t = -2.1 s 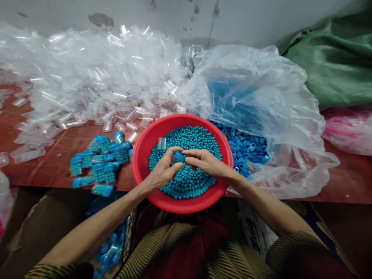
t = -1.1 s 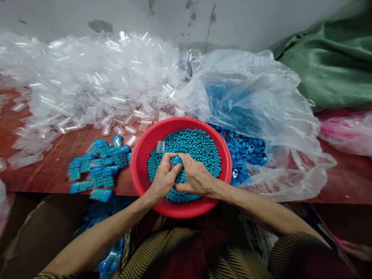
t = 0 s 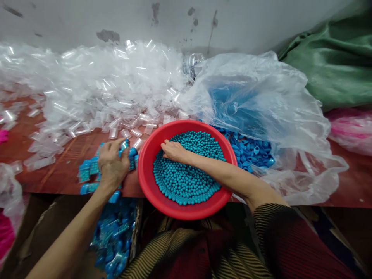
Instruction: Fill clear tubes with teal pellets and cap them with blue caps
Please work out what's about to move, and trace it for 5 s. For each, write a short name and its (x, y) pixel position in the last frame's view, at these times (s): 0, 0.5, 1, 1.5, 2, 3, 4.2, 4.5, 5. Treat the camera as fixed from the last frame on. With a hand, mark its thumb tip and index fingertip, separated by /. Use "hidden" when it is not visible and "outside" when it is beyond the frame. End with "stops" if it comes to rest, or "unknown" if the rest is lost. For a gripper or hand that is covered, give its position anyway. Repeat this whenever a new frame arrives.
clear plastic tube: (165, 147) (178, 153) (183, 158) (200, 157) (201, 156) (190, 159) (183, 167) stops
blue cap: hidden hidden hidden hidden (234, 145) (204, 154) (189, 162) stops
left hand: (128, 148)/(125, 140) (179, 160)/(180, 149) (183, 165)/(182, 155) (200, 161)/(200, 158) (203, 161)/(198, 156) (195, 161)/(189, 159) (191, 168)/(189, 160) stops
right hand: (164, 156)/(163, 149) (178, 152)/(178, 153) (186, 153)/(185, 158) (239, 142)/(238, 140) (232, 146)/(232, 143) (204, 158)/(201, 156) (194, 162)/(188, 160) (191, 164)/(189, 165) (192, 167)/(189, 173)

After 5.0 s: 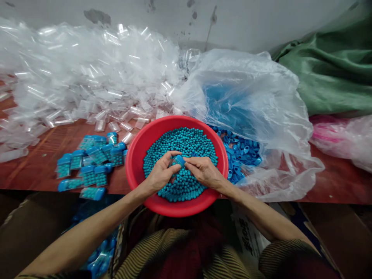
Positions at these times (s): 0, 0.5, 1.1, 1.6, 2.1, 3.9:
clear plastic tube: (176, 165) (177, 165) (177, 164) (177, 166) (174, 178) hidden
blue cap: (180, 160) (180, 161) (179, 160) (178, 162) (173, 173) hidden
bunch of filled, capped tubes: (92, 164) (92, 164) (92, 164) (92, 164) (92, 164) (102, 168)
left hand: (183, 165)/(181, 154) (183, 165)/(180, 156) (185, 166)/(183, 154) (187, 163)/(184, 159) (182, 173)/(180, 174) (100, 148)/(99, 140)
right hand: (184, 164)/(181, 170) (189, 157)/(183, 146) (171, 181)/(176, 149) (172, 180)/(175, 155) (167, 194)/(170, 160) unknown

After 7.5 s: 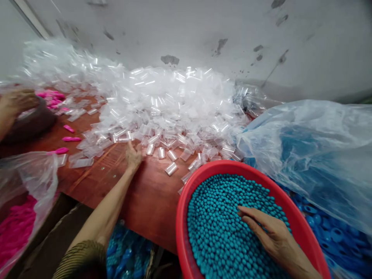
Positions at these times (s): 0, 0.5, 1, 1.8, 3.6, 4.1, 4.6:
handful of clear empty tubes: hidden (173, 147) (188, 146) (200, 152) (192, 142) (200, 142) (216, 181)
left hand: (139, 144)/(131, 139) (166, 132)/(162, 129) unknown
right hand: (245, 217)/(236, 209) (245, 221)/(233, 214) (195, 140)/(200, 142) (206, 149)/(205, 154) (200, 134)/(203, 130) (213, 137)/(216, 127) (222, 190)/(218, 170)

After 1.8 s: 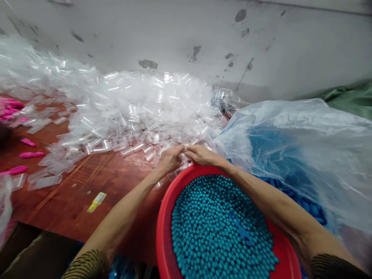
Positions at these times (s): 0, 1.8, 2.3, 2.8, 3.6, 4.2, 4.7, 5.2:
handful of clear empty tubes: (183, 157) (175, 147) (181, 147) (197, 184) (197, 197) (199, 198) (205, 205) (209, 198)
left hand: (180, 156)/(182, 154) (173, 137)/(174, 138) (183, 144)/(175, 135) (195, 188)/(203, 178) (190, 210)/(196, 205) (194, 208)/(203, 185) (215, 227)/(214, 215) (198, 220)/(197, 210)
right hand: (187, 154)/(186, 159) (182, 138)/(185, 135) (191, 142)/(195, 132) (203, 194)/(199, 174) (229, 226)/(220, 204) (205, 198)/(200, 193) (215, 211)/(214, 213) (227, 208)/(228, 209)

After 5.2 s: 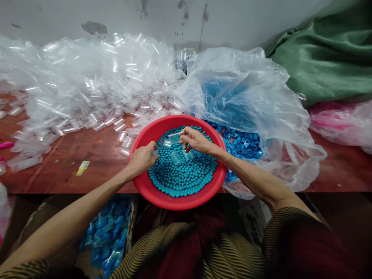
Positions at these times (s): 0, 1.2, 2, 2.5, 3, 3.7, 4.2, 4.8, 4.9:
handful of clear empty tubes: (173, 145) (159, 149) stops
clear plastic tube: (156, 151) (187, 156) (180, 155) (180, 155) (176, 158) stops
blue cap: hidden (198, 147) (189, 150) (187, 148) (179, 153) (181, 150) (179, 151) (176, 149) (176, 149)
left hand: (161, 157)/(161, 152) (192, 157)/(190, 152) (184, 156)/(183, 152) (185, 150)/(182, 148) (183, 152)/(180, 152) (185, 155)/(182, 144) (184, 153)/(182, 148) (182, 154)/(180, 142) (183, 155)/(181, 143)
right hand: (178, 142)/(178, 142) (198, 150)/(194, 145) (196, 154)/(194, 155) (187, 151)/(186, 147) (186, 159)/(175, 151) (187, 151)/(183, 153) (187, 157)/(182, 153) (172, 173)/(173, 141) (172, 172)/(174, 141)

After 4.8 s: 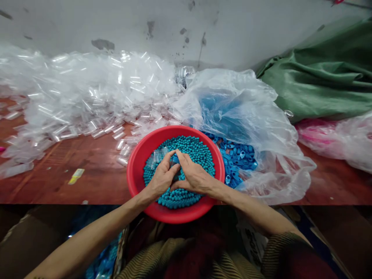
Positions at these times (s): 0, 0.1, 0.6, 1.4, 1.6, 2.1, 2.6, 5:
clear plastic tube: (175, 165) (175, 165) (176, 167) (175, 167) (176, 167) (144, 169) (101, 172) (101, 172)
blue cap: (176, 159) (175, 159) (178, 163) (175, 161) (174, 161) (142, 164) (95, 169) (95, 169)
left hand: (182, 164)/(179, 151) (182, 165)/(180, 153) (183, 169)/(181, 156) (184, 162)/(181, 160) (184, 162)/(181, 160) unknown
right hand: (170, 183)/(173, 150) (170, 182)/(173, 151) (182, 161)/(177, 160) (174, 179)/(173, 157) (172, 179)/(173, 157) (221, 153)/(219, 149) (222, 148)/(219, 139) (276, 90)/(278, 80)

